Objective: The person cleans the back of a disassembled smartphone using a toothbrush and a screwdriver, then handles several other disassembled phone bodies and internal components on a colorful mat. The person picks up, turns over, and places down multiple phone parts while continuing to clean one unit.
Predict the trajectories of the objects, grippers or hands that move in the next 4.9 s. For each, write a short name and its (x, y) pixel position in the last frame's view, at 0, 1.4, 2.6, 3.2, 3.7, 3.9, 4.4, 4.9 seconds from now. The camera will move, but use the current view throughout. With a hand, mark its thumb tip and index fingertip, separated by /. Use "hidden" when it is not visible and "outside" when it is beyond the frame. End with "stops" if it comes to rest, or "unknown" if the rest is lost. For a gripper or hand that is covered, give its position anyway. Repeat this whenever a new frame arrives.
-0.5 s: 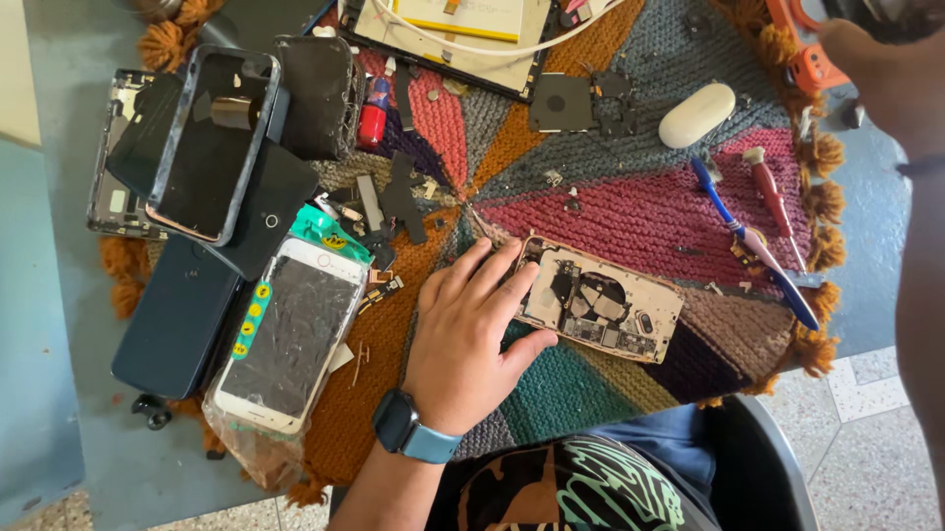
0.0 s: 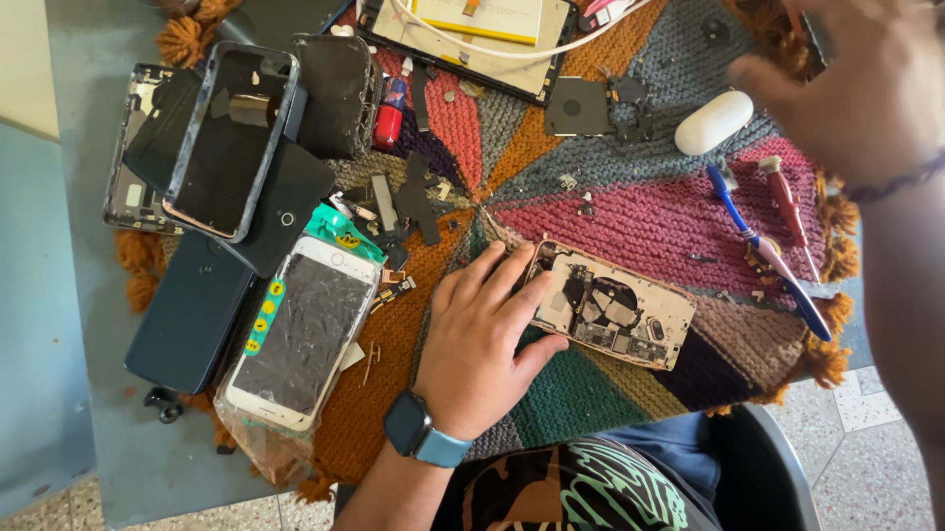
clear plastic bag with green header: (301, 339) (457, 375) (525, 349) (547, 348) (572, 349) stops
white phone screen assembly: (304, 333) (451, 389) (524, 353) (549, 348) (566, 349) (564, 355) (565, 350) (558, 355)
left hand: (563, 344)/(546, 275) (449, 444)/(436, 382) (408, 376)/(423, 327) (431, 386)/(433, 373) (460, 404)/(479, 381) (473, 402)/(486, 363) (474, 393)/(484, 354) (491, 405)/(501, 379)
right hand: (747, 88)/(794, 30) (595, 360)/(596, 255) (653, 283)/(633, 276) (660, 320)/(646, 292) (681, 323)/(669, 298) (677, 333)/(668, 311) (685, 334)/(676, 320) (670, 340)/(663, 318)

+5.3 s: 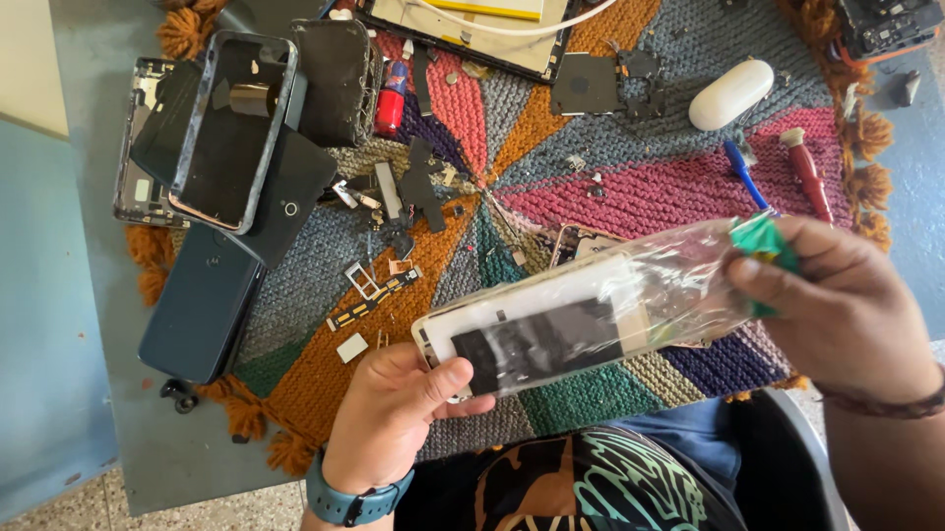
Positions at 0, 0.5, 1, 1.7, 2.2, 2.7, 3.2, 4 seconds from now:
clear plastic bag with green header: (642, 295) (768, 206) (752, 125) (732, 122) stops
white phone screen assembly: (532, 330) (508, 328) (487, 333) (470, 337) (567, 328) (661, 253) (603, 305) (581, 296)
opened rose-gold phone body: (628, 280) (628, 280) (628, 280) (585, 295) (559, 265) (559, 265) hidden hidden
left hand: (455, 367)/(471, 357) (428, 352)/(446, 351) (408, 361)/(429, 349) (394, 370)/(421, 358) (487, 357)/(513, 350) (455, 340)/(463, 327) (475, 331)/(477, 290) (513, 343)/(505, 309)
right hand: (758, 271)/(740, 258) (866, 174)/(833, 158) (842, 180)/(837, 140) (583, 361)/(586, 244) (643, 328)/(624, 266) (710, 285)/(740, 235) (670, 342)/(682, 331) (669, 358)/(638, 331)

